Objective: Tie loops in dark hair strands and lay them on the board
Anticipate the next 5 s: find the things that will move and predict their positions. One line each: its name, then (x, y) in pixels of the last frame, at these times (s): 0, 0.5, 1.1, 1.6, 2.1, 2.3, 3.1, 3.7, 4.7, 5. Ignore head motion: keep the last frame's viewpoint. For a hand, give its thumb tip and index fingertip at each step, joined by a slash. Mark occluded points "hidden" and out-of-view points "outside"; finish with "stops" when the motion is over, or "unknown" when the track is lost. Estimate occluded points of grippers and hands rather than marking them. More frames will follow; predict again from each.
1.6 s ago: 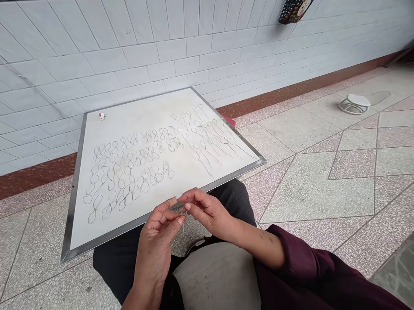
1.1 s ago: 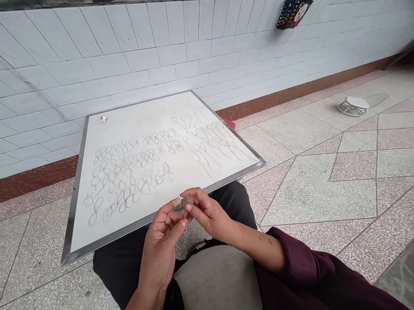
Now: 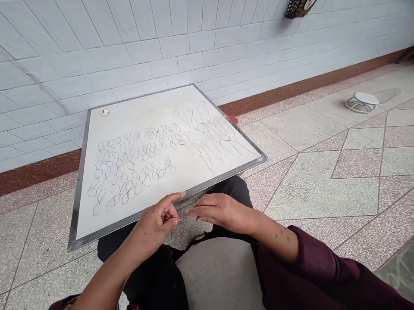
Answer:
dark hair strand: (184, 215) (186, 202) (181, 204) (175, 208) (173, 212) (172, 213) (166, 215) (167, 222) (173, 208) (180, 204)
left hand: (180, 219)/(185, 194) (172, 200)/(165, 189) (174, 200)/(170, 197) (165, 199)/(154, 190) (158, 201)/(146, 189) (153, 200)/(140, 189) (143, 199)/(126, 190) (145, 198)/(127, 189) (168, 207)/(155, 191) (179, 206)/(167, 191)
right hand: (198, 220)/(187, 215) (197, 204)/(189, 200) (191, 212)/(179, 205) (187, 220)/(179, 213) (187, 224)/(184, 220) (189, 226)/(186, 223) (186, 229)/(189, 235) (189, 240)/(191, 249) (179, 217)/(175, 207) (182, 219)/(181, 208)

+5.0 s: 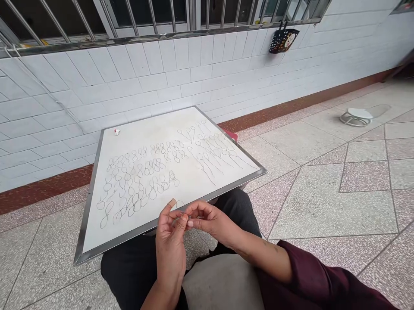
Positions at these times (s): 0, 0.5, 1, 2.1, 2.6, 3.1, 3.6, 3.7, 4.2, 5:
dark hair strand: (185, 212) (191, 216) (192, 214) (191, 212) (187, 214) (188, 216) (192, 221) (193, 222) (191, 214) (191, 217)
left hand: (184, 214)/(174, 201) (190, 214)/(186, 205) (189, 211)/(182, 201) (184, 205)/(180, 197) (181, 206)/(176, 196) (180, 206)/(170, 193) (184, 210)/(177, 196) (188, 213)/(180, 200) (190, 216)/(181, 204) (189, 213)/(181, 203)
right hand: (188, 225)/(187, 216) (192, 222)/(195, 220) (193, 220)/(194, 216) (195, 218)/(193, 215) (195, 218)/(190, 218) (193, 227)/(188, 217) (193, 226)/(189, 216) (193, 224)/(190, 214) (194, 220)/(189, 217) (193, 221)/(192, 217)

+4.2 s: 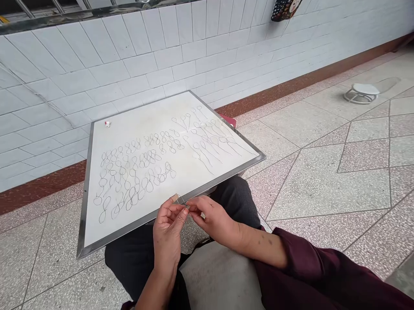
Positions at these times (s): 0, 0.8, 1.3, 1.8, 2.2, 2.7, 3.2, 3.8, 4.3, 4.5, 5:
left hand: (185, 209)/(176, 197) (183, 206)/(176, 196) (182, 207)/(175, 196) (184, 207)/(176, 195) (184, 206)/(176, 196) (189, 208)/(180, 195) (193, 210)/(187, 197) (193, 210)/(187, 195) (197, 211)/(190, 196) (196, 208)/(187, 193) (192, 208)/(179, 190)
right hand: (190, 212)/(184, 210) (189, 213)/(187, 209) (187, 213)/(191, 211) (187, 212)/(191, 209) (185, 214)/(189, 207) (188, 204)/(191, 210) (190, 204)/(194, 210) (192, 203)/(191, 211) (193, 203)/(194, 212) (194, 199)/(195, 208) (192, 205)/(193, 207)

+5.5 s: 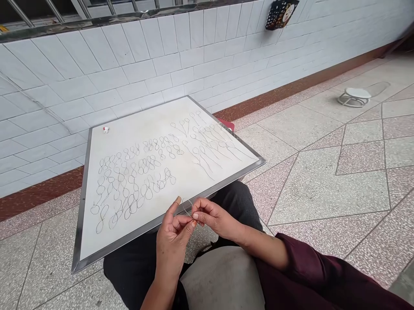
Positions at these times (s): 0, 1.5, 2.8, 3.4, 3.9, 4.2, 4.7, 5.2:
dark hair strand: (190, 212) (192, 226) (186, 227) (181, 225) (180, 219) (175, 213) stops
left hand: (194, 218)/(179, 198) (198, 230)/(178, 202) (197, 232)/(182, 205) (190, 228)/(176, 205) (180, 222)/(164, 203) (176, 214)/(162, 199) (177, 205)/(164, 194) (175, 206)/(162, 194)
right hand: (193, 215)/(195, 217) (193, 229)/(183, 217) (187, 229)/(195, 239) (184, 222)/(178, 227) (184, 221)/(182, 218) (177, 234)/(179, 228) (174, 219)/(177, 216) (178, 218)/(173, 217)

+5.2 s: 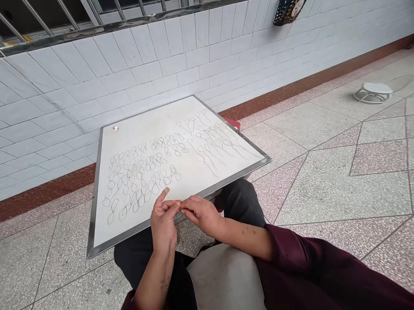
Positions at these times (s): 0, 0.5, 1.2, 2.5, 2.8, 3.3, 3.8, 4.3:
dark hair strand: (180, 204) (175, 215) (170, 218) (187, 184) (195, 156) (192, 146) stops
left hand: (180, 199)/(169, 188) (176, 202)/(162, 191) (169, 198)/(156, 190) (179, 205)/(173, 196) (175, 207)/(171, 202) (175, 204)/(171, 201) stops
right hand: (183, 211)/(178, 210) (182, 214)/(181, 217) (184, 219)/(184, 222) (195, 194)/(195, 195) (202, 176)/(201, 177) (202, 173)/(202, 174) stops

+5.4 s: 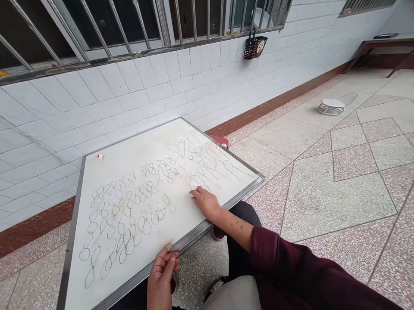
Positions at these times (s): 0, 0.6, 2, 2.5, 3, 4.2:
dark hair strand: (190, 183) (192, 186) (164, 186) stops
dark hair strand: hidden hidden hidden (180, 174) (172, 177) (176, 253)
left hand: (173, 254)/(171, 246) (167, 266)/(163, 260) unknown
right hand: (194, 198)/(192, 197) (200, 204)/(191, 196) (183, 190)/(182, 191) (180, 179)/(181, 176) (177, 181)/(177, 182) (181, 273)/(183, 272)

